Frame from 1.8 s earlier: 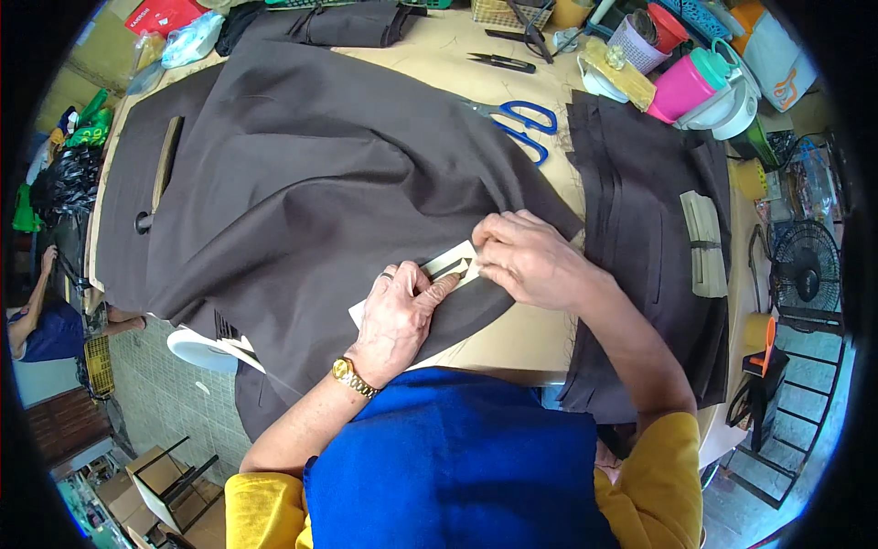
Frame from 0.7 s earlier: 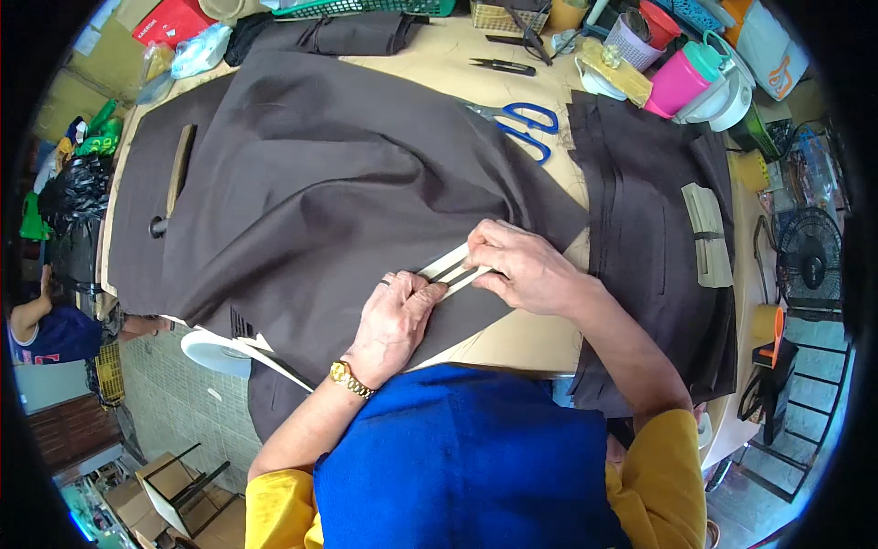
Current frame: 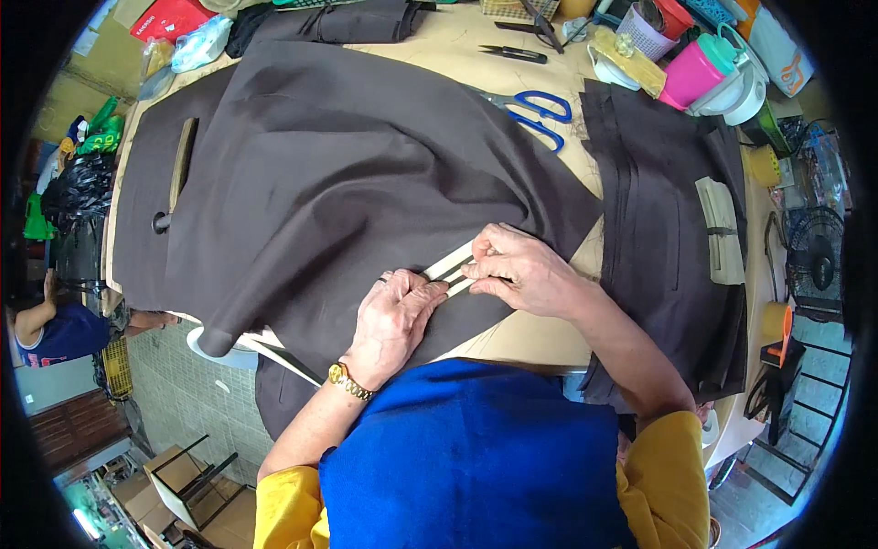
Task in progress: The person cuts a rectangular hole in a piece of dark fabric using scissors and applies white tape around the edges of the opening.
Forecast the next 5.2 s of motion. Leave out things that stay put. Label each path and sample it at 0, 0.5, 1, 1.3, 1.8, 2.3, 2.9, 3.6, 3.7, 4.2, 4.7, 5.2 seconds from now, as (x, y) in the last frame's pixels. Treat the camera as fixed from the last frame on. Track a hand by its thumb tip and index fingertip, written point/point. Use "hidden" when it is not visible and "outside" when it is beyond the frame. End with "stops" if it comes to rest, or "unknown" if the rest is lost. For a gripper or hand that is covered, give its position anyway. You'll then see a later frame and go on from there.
dark brown fabric panel with slot: (364, 203) (357, 198) (354, 201) (355, 201) (356, 201) (355, 203) (349, 203) (345, 202) (345, 203) (347, 200) (349, 199) (364, 194)
left hand: (438, 301)/(440, 288) (434, 302)/(434, 285) (424, 311)/(421, 297) (423, 309)/(420, 303) (423, 305)/(423, 295) (424, 308)/(424, 299) (408, 325)/(403, 314) (412, 315)/(419, 298) (440, 298)/(446, 281) (456, 280)/(453, 258) (461, 267)/(457, 261) (455, 269)/(452, 264)
right hand: (477, 292)/(470, 275) (461, 305)/(455, 284) (461, 306)/(458, 285) (463, 304)/(463, 286) (455, 311)/(445, 290) (450, 315)/(443, 291) (447, 320)/(441, 300) (505, 258)/(503, 250) (502, 255)/(499, 246) (502, 259)/(496, 248) (496, 254)/(500, 246) (483, 254)/(494, 233)

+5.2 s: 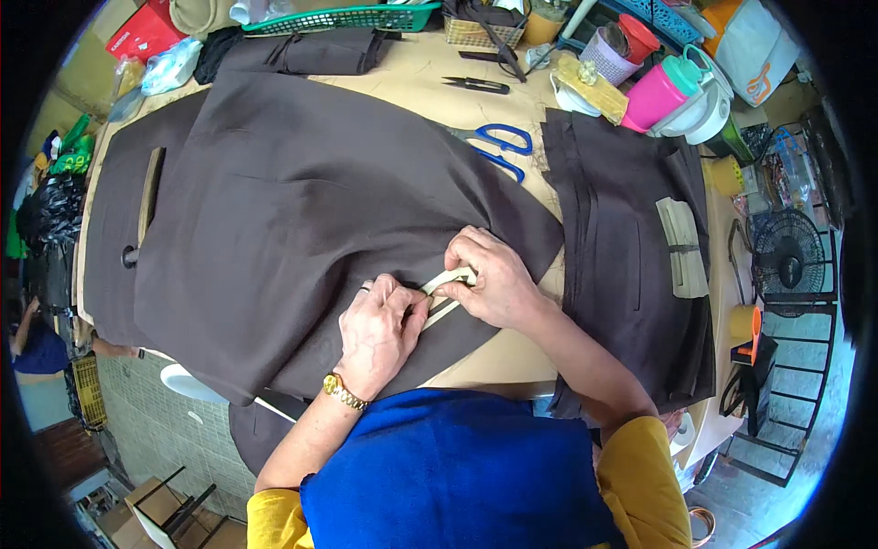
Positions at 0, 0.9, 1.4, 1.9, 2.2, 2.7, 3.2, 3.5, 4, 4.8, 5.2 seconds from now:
left hand: (421, 305)/(417, 301) (417, 300)/(415, 294) (399, 324)/(396, 318) (391, 325)/(387, 323) (390, 323)/(388, 319) (386, 335)/(375, 327) (377, 331)/(369, 329) (378, 331)/(370, 327) (371, 338)/(363, 334) (398, 376)/(386, 325) (385, 375)/(370, 329)
right hand: (447, 289)/(457, 269) (440, 290)/(442, 276) (436, 291)/(442, 278) (437, 281)/(441, 271) (430, 286)/(435, 270) (414, 306)/(417, 287) (418, 294)/(420, 282) (401, 314)/(405, 297) (405, 305)/(407, 296) (406, 298)/(405, 291) (393, 368)/(384, 322)

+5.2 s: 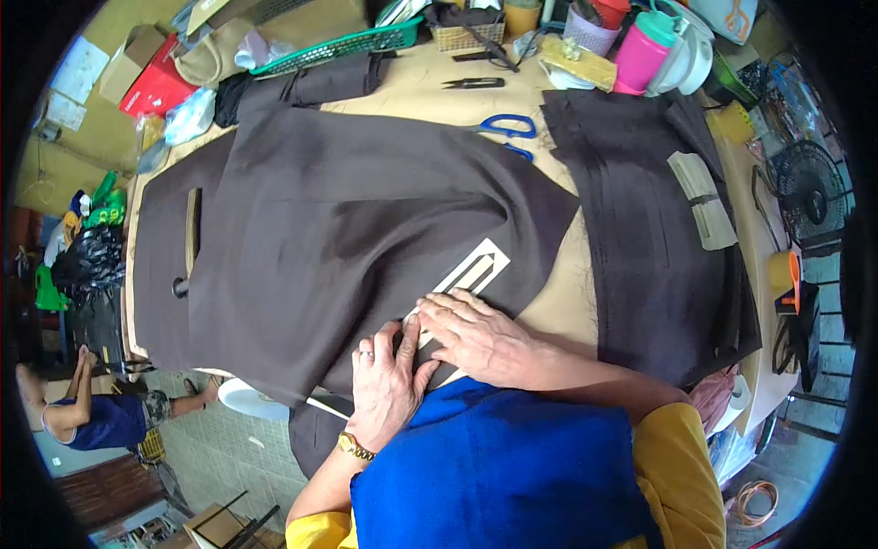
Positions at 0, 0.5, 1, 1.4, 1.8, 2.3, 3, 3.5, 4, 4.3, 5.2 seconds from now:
dark brown fabric panel with slot: (368, 247) (365, 257) (335, 311) (365, 352) (351, 302) (341, 279) (371, 288) (404, 267) (615, 213) (670, 179) (674, 237)
left hand: (433, 365)/(413, 321) (445, 372)/(420, 316) (336, 375)/(371, 378) (327, 393)/(336, 407) (272, 344)/(278, 341) (240, 383)/(201, 380) (291, 404)/(278, 419) (335, 240)/(303, 216) (523, 186)/(466, 67) (627, 203)/(595, 147) (668, 269)/(689, 216)
right hand: (438, 355)/(425, 313) (472, 311)/(474, 264) (540, 286)/(527, 273) (568, 293)/(565, 281) (502, 197)/(508, 191) (476, 199)/(499, 166) (533, 250)/(553, 223) (447, 303)/(465, 256) (711, 145)/(703, 94) (734, 158)/(721, 125) (713, 189)/(709, 198)

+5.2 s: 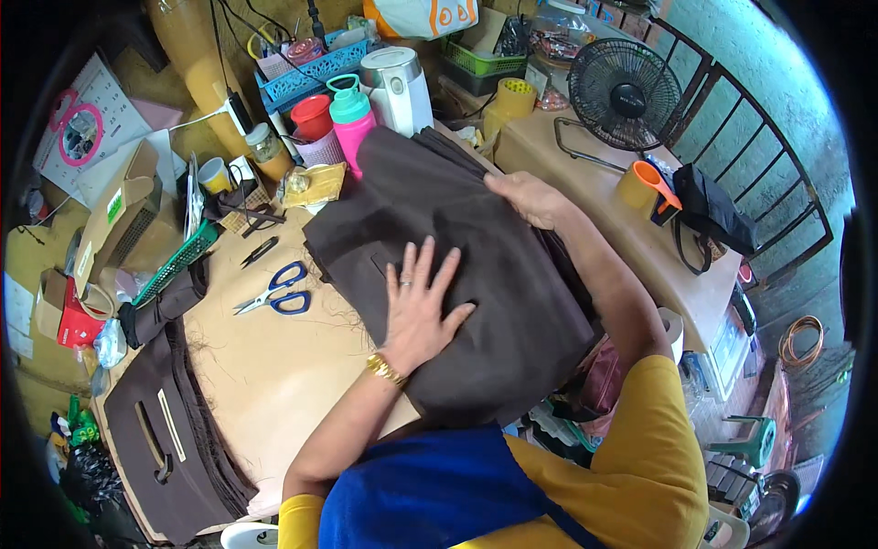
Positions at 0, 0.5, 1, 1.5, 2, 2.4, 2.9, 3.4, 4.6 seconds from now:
dark brown fabric panel with slot: (453, 274) (461, 279) (449, 281) (440, 297) (374, 307) stops
dark brown fabric panel with slot: (162, 439) (162, 439) (162, 439) (162, 439) (162, 439) (166, 443) (159, 449) (153, 436) (230, 401)
tied bundle of beige strips: (486, 202) (491, 193) (415, 292) (464, 226) (486, 226) stops
left hand: (465, 305)/(448, 251) (481, 309)/(468, 259) (471, 300)/(452, 253) (463, 295)/(437, 253) (190, 393)/(183, 389) (174, 408)/(174, 409) (158, 424)/(162, 422) (156, 435)/(159, 435) (158, 421)/(135, 413)
right hand: (489, 194)/(493, 204) (501, 207)/(500, 164) (434, 282)/(409, 287) (476, 243)/(475, 211) (383, 286)/(360, 255) (240, 413)/(231, 402) (154, 429)/(162, 406) (162, 397)/(166, 381) (318, 309)/(316, 290)

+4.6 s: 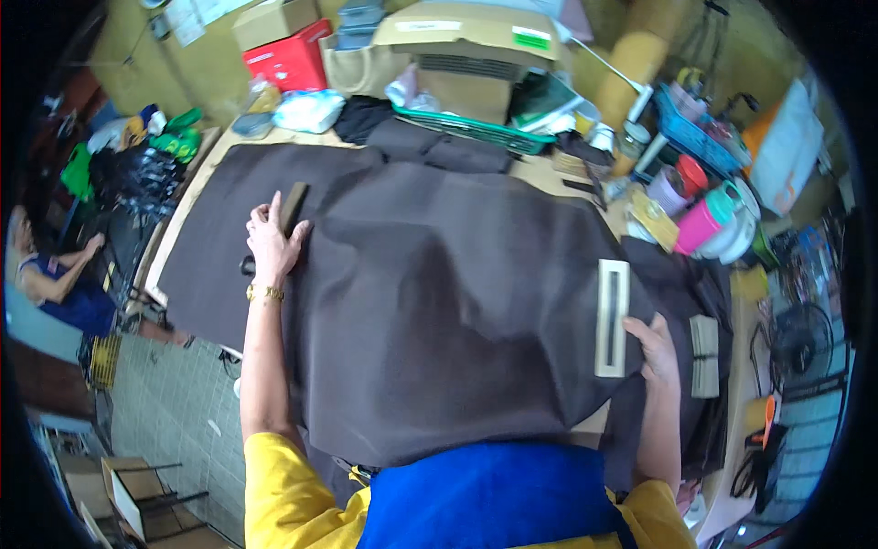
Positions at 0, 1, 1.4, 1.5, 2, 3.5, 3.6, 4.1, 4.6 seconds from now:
dark brown fabric panel with slot: (460, 302) (556, 200) (508, 264) (506, 235) (459, 357) (533, 379) (515, 414) (513, 402) (508, 383)
hammer with wooden handle: (284, 224) (328, 275) stops
left hand: (306, 226)/(285, 195) (429, 43)/outside (401, 64)/(401, 65) outside (428, 491)/(434, 465) (542, 364)/(614, 225) (550, 364)/(661, 286) (556, 367)/(571, 345) (365, 403)/(527, 214)
right hand: (622, 319)/(619, 299) (696, 27)/outside (605, 15)/outside (595, 15)/outside (537, 346)/(522, 346) (600, 417)/(604, 407) (586, 435)/(588, 425) (616, 408)/(617, 401) (606, 370)/(607, 346)

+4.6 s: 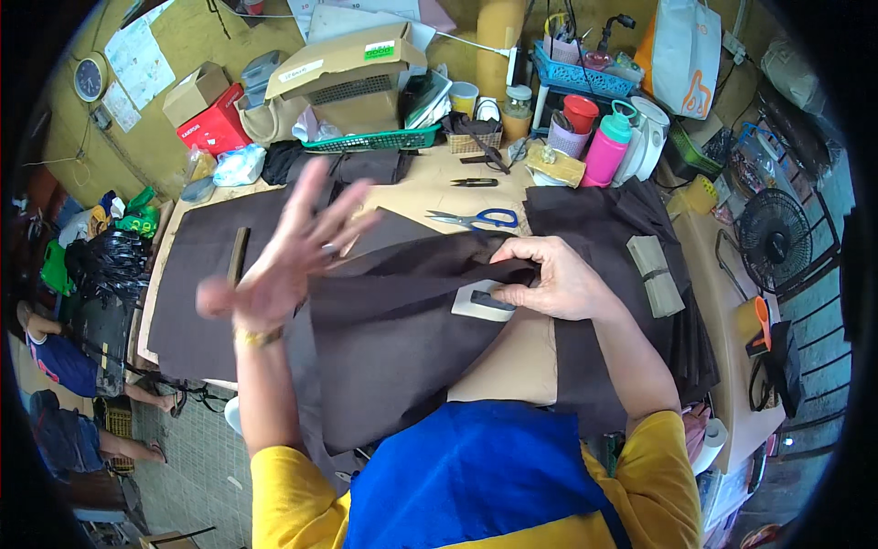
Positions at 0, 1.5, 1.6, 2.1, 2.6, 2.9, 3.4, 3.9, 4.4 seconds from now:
left hand: (220, 306)/(353, 186) (441, 317)/(429, 283) (443, 315)/(429, 280) (439, 301)/(426, 290) (429, 304)/(422, 292) (430, 301)/(418, 298) (427, 306)/(417, 305) (439, 320)/(435, 302) (436, 316)/(432, 302)
right hand: (497, 299)/(490, 277) (472, 295)/(483, 219) (473, 294)/(483, 221) (465, 297)/(481, 231) (464, 294)/(479, 234) (465, 290)/(478, 236) (461, 314)/(464, 256) (454, 309)/(458, 252) (453, 305)/(470, 241)

